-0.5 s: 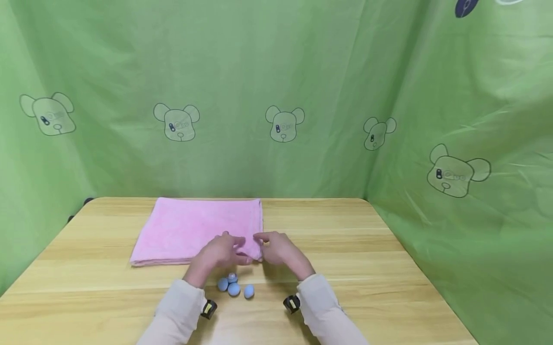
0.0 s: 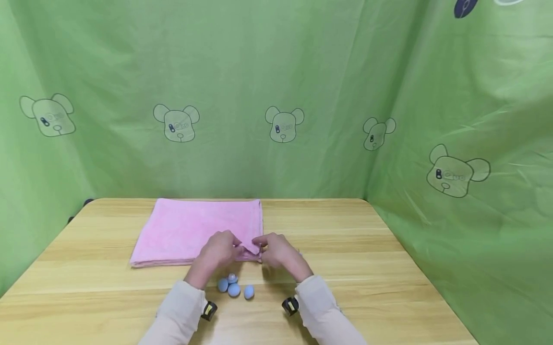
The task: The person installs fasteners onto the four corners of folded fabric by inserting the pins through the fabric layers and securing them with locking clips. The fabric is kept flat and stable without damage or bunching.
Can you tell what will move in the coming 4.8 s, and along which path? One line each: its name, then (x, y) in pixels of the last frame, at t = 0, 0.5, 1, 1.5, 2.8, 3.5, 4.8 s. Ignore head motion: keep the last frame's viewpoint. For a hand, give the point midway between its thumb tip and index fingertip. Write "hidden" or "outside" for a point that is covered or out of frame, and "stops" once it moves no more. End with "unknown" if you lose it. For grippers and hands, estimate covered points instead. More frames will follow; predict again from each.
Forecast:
left hand: (258, 250) (258, 247) (263, 242) (261, 239) stops
right hand: (269, 249) (265, 241) (267, 236) (279, 229) (301, 255) (282, 243) (267, 244)

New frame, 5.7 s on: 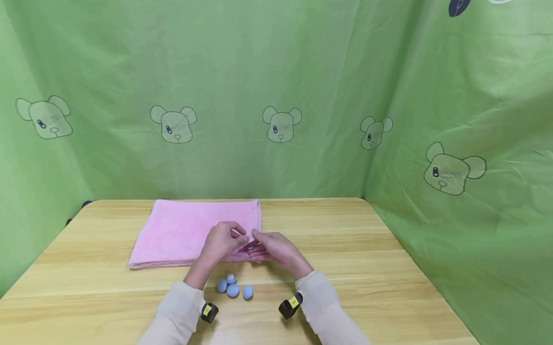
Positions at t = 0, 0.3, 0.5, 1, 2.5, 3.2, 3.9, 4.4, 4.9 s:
left hand: (261, 237) (262, 240) (262, 241) (263, 242) (263, 245) (262, 247) (263, 249) (260, 246) (250, 263)

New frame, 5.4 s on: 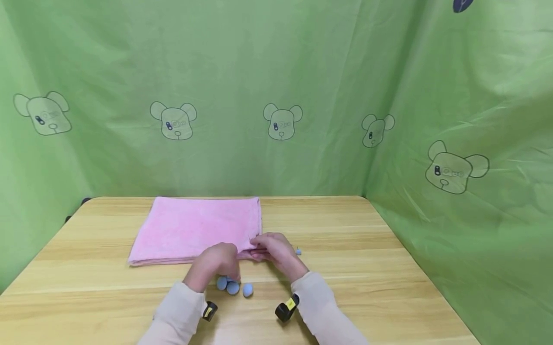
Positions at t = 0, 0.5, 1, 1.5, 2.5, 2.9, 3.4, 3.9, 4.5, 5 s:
round blue fastener cap: (232, 277) (235, 263) (238, 250) (240, 237) (245, 237) (247, 236) (248, 236) stops
left hand: (248, 272) (248, 273) (255, 258) (257, 239) (262, 229) stops

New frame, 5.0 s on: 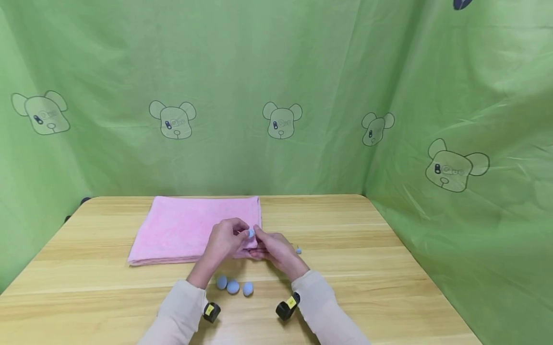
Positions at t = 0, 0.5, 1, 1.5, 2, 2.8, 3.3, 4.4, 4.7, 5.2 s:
round blue fastener cap: (251, 233) (250, 237) (251, 239) (250, 236) (251, 234) (214, 207) (203, 209) stops
left hand: (264, 230) (264, 230) (265, 234) (264, 245) (257, 240) (226, 212) (215, 205) (260, 250) (257, 248) (253, 241)

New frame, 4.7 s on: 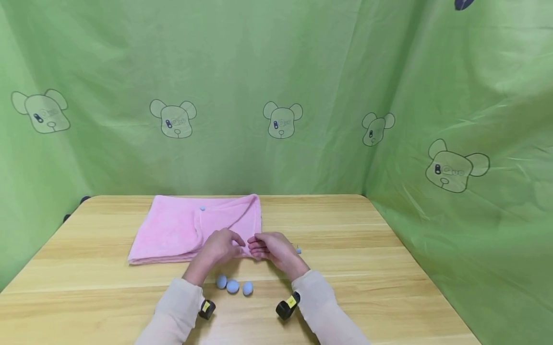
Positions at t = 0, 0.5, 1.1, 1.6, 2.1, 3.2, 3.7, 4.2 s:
left hand: (257, 248) (253, 241) (258, 239) stops
right hand: (265, 236) (262, 240) (266, 235) (266, 233) (282, 228) (285, 254) (291, 246) (284, 245)

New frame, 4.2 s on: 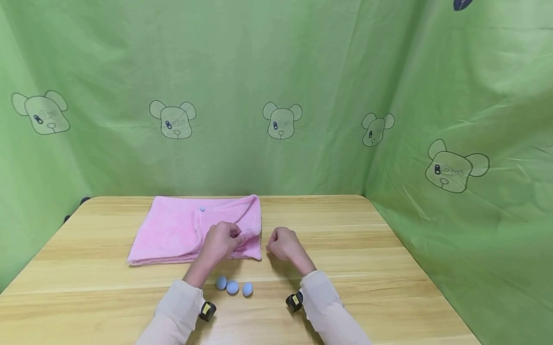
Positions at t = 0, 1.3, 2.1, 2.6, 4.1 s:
right hand: (283, 245) (265, 243) (265, 244) (265, 245) (263, 241)

